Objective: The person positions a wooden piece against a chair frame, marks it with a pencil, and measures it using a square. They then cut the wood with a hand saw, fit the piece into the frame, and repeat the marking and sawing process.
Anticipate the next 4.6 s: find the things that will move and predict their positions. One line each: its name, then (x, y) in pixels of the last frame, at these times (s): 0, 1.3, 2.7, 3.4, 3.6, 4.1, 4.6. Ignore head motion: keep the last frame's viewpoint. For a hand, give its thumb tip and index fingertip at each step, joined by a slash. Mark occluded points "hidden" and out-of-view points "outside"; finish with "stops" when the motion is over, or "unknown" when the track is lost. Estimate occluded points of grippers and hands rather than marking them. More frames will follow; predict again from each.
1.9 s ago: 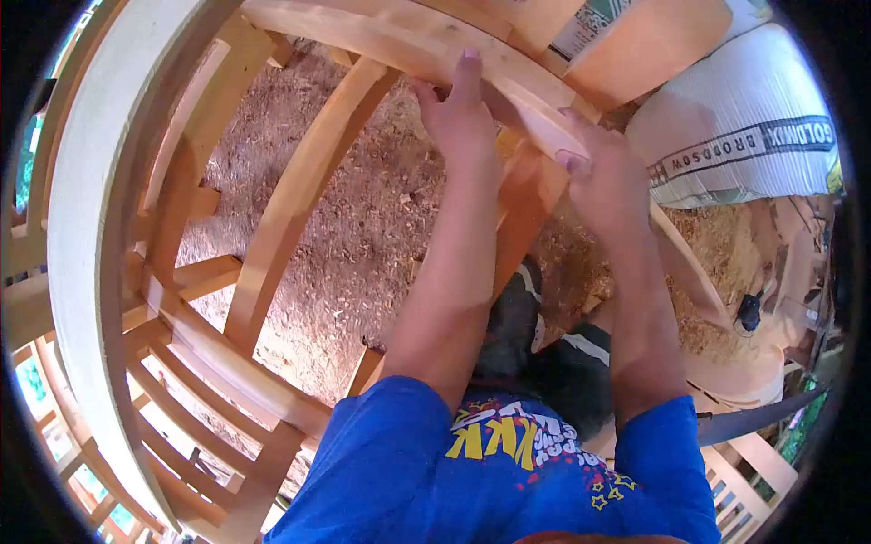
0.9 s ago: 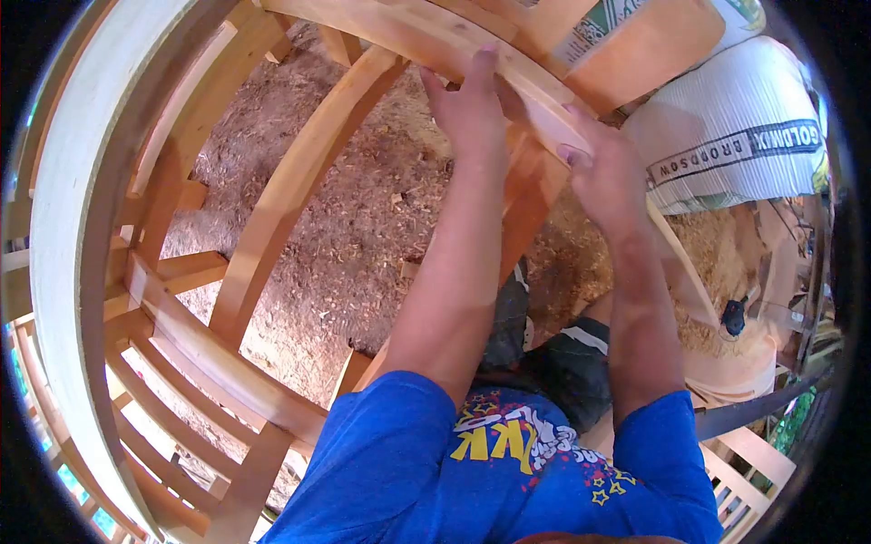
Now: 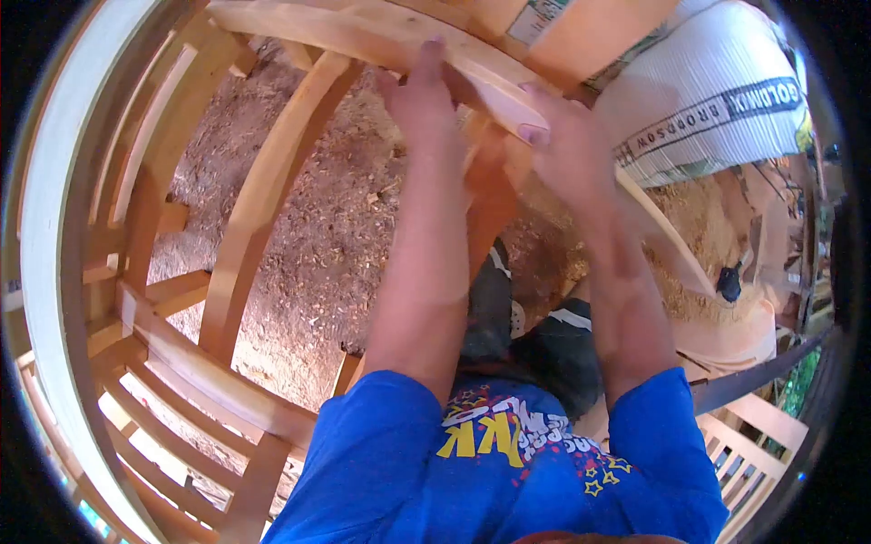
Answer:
long wooden plank: (501, 92) (566, 151) (526, 112) (512, 92) (511, 92) (507, 92) (514, 99)
yellow pencil: hidden (655, 403) hidden hidden hidden hidden (655, 157)
left hand: (438, 43)/(389, 54) (465, 40)/(446, 50) (445, 40)/(427, 50) (459, 41)/(426, 54) (456, 41)/(428, 55) (451, 37)/(427, 50) (449, 39)/(426, 51)
right hand: (528, 131)/(525, 86) (655, 428)/(654, 423) (629, 406)/(631, 406) (637, 222)/(652, 190) (635, 220)/(649, 195) (640, 218)/(650, 192) (643, 181)/(646, 157)

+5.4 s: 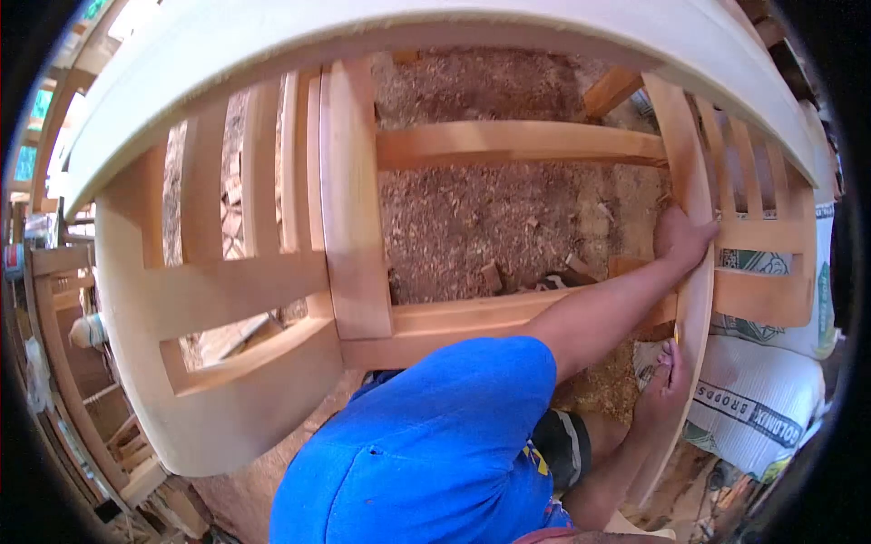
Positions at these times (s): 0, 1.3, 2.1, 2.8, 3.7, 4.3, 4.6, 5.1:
long wooden plank: (698, 269) (699, 279) (700, 294) stops
yellow pencil: (676, 337) (656, 375) (682, 320) (678, 312) stops
right hand: (668, 359)/(673, 340) (653, 380)/(662, 362) (676, 325)/(686, 316) (673, 322)/(682, 313) stops

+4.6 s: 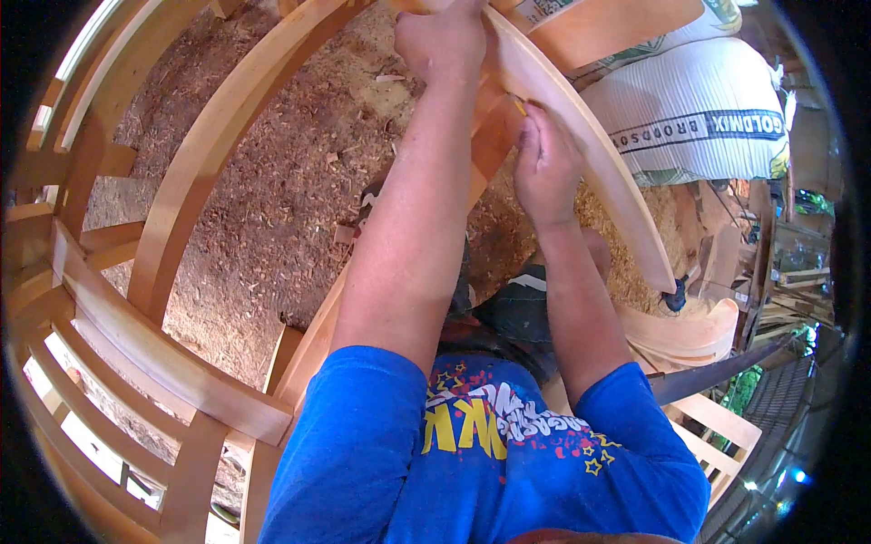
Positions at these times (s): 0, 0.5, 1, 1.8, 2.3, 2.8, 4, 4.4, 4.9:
long wooden plank: (536, 76) (536, 77) (532, 74) (545, 106) (577, 169) (572, 177) (576, 168) (570, 168) (476, 163)
yellow pencil: (521, 109) (521, 108) (543, 114) (636, 170) (649, 179) (620, 361) (611, 382) (662, 358) (527, 128)
metal combination square: hidden hidden hidden hidden (616, 390) (616, 390) (619, 373) (671, 344) (540, 183)
left hand: outside/(435, 3) outside/(431, 6) outside/(440, 5) outside/(435, 11) (427, 54)/(421, 65) (526, 77)/(509, 88) (594, 126)/(575, 122) (478, 91)/(475, 88) (375, 149)/(379, 174)
right hand: (527, 124)/(528, 107) (525, 124)/(526, 106) (546, 132)/(543, 111) (625, 176)/(626, 178) (633, 189)/(633, 189) (604, 385)/(610, 375) (594, 412)/(601, 397) (638, 393)/(652, 380) (535, 204)/(521, 156)

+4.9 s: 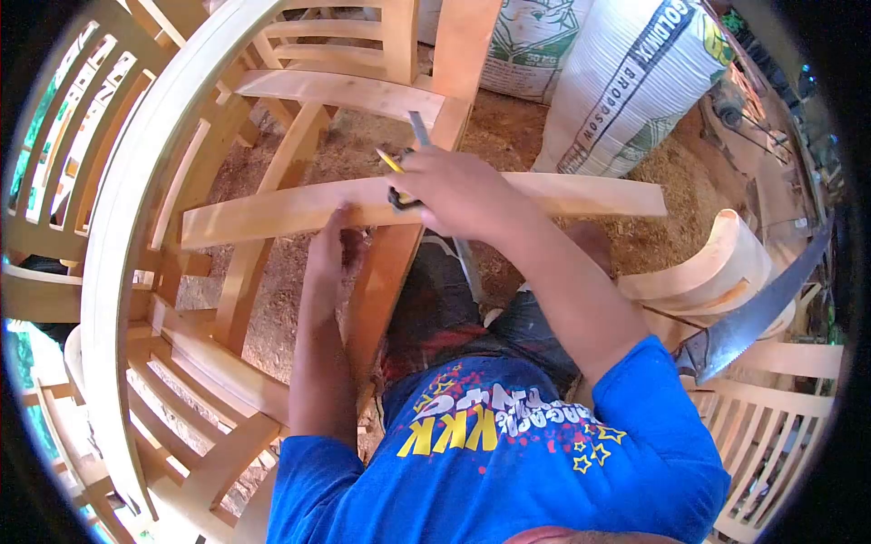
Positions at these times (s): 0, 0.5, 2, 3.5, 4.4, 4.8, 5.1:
long wooden plank: (415, 199) (438, 196) stops
yellow pencil: (392, 163) (446, 131) (473, 198) (463, 201) (459, 116) (430, 141) (422, 140)
metal combination square: (429, 190) (430, 177) (439, 184) (439, 183) (437, 178) (413, 170) (406, 166)
left hand: (345, 212)/(355, 227) (419, 168)/(403, 156) (414, 173)/(417, 164) (413, 174)/(414, 164) (406, 168)/(404, 159) (390, 153)/(375, 130) (385, 157)/(363, 122)
right hand: (427, 205)/(397, 180) (430, 171)/(434, 136) (473, 188)/(466, 196) (459, 193)/(459, 200) (427, 129)/(444, 111) (404, 147)/(411, 143) (395, 148)/(404, 140)

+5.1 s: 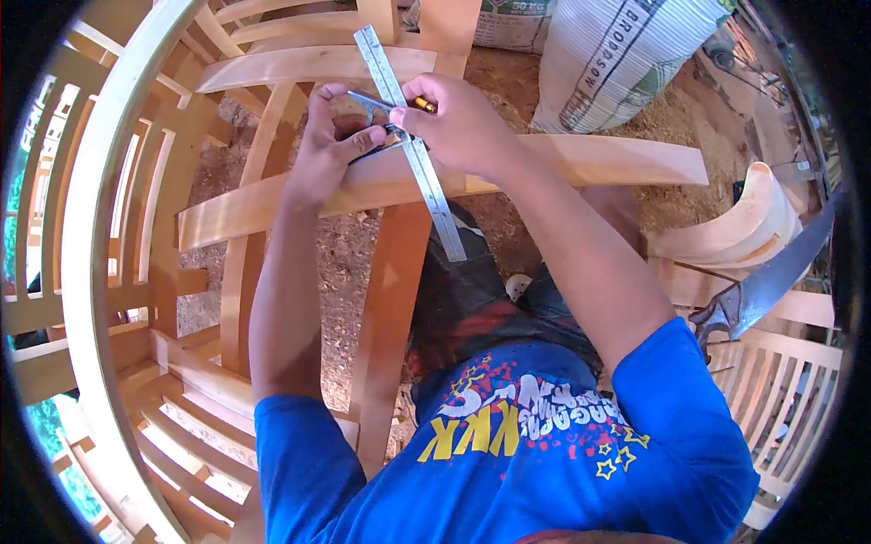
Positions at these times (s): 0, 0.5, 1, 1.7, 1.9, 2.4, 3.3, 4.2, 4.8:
long wooden plank: (442, 167) (442, 167) (442, 167) (442, 167) (442, 167) (442, 167) (442, 167) (512, 163) (520, 168)
yellow pencil: (423, 103) (433, 106) (519, 116) (522, 154) (504, 169) (493, 174) (478, 153) (661, 312) hidden
metal combination square: (407, 136) (421, 139) (439, 147) (444, 151) (446, 150) (447, 152) (445, 152) (612, 189) (663, 358)
left hand: (381, 129)/(346, 92) (397, 134)/(378, 99) (411, 144)/(406, 134) (420, 146)/(426, 131) (421, 146)/(428, 130) (420, 146)/(424, 132) (421, 147)/(424, 132) (409, 164)/(403, 108) (403, 159)/(408, 119)
right hand: (392, 117)/(401, 106) (408, 114)/(415, 108) (497, 131)/(500, 110) (516, 159)/(502, 145) (504, 167)/(491, 168) (489, 169)/(484, 174) (464, 154)/(468, 147) (640, 313)/(633, 307) (671, 414)/(671, 411)

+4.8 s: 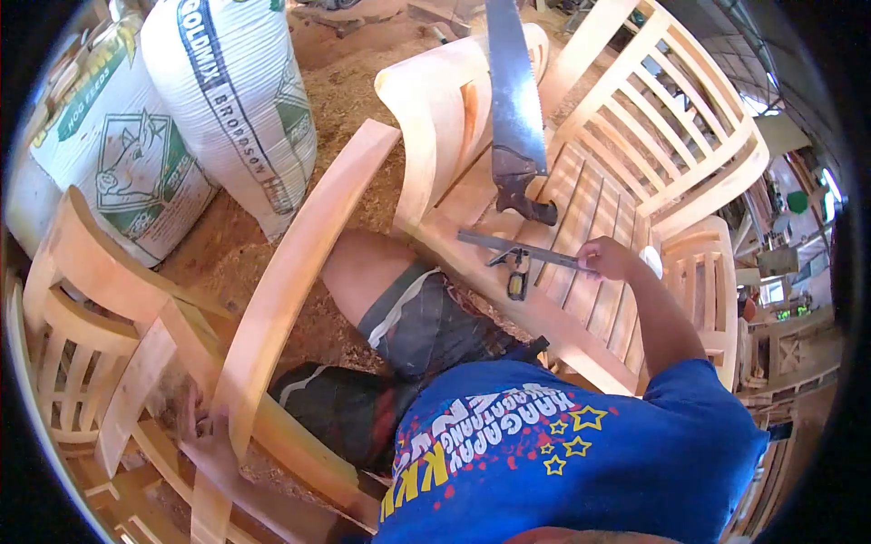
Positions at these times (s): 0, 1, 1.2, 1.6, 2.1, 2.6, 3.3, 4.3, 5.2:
long wooden plank: (265, 326) (271, 310) (251, 339) (230, 345) (174, 303) (171, 316) (180, 290) (186, 282) (186, 286)
hand saw: (514, 102) (514, 102) (514, 102) (518, 90) (516, 83) (528, 107) (453, 98) (252, 303) (254, 317)
left hand: (219, 412)/(192, 388) (256, 416)/(214, 388) (262, 427)/(214, 388) (244, 410)/(200, 394) (193, 330)/(162, 319) (191, 325)/(161, 311) (196, 311)/(162, 297) (202, 313)/(169, 278) (202, 309)/(169, 282)
right hand: (579, 268)/(578, 263) (549, 265)/(540, 242) (524, 204)/(532, 172) (510, 208)/(527, 183) (511, 205)/(532, 177) (560, 162)/(561, 150) (581, 244)/(547, 187) (385, 367)/(362, 314) (388, 382)/(359, 323)

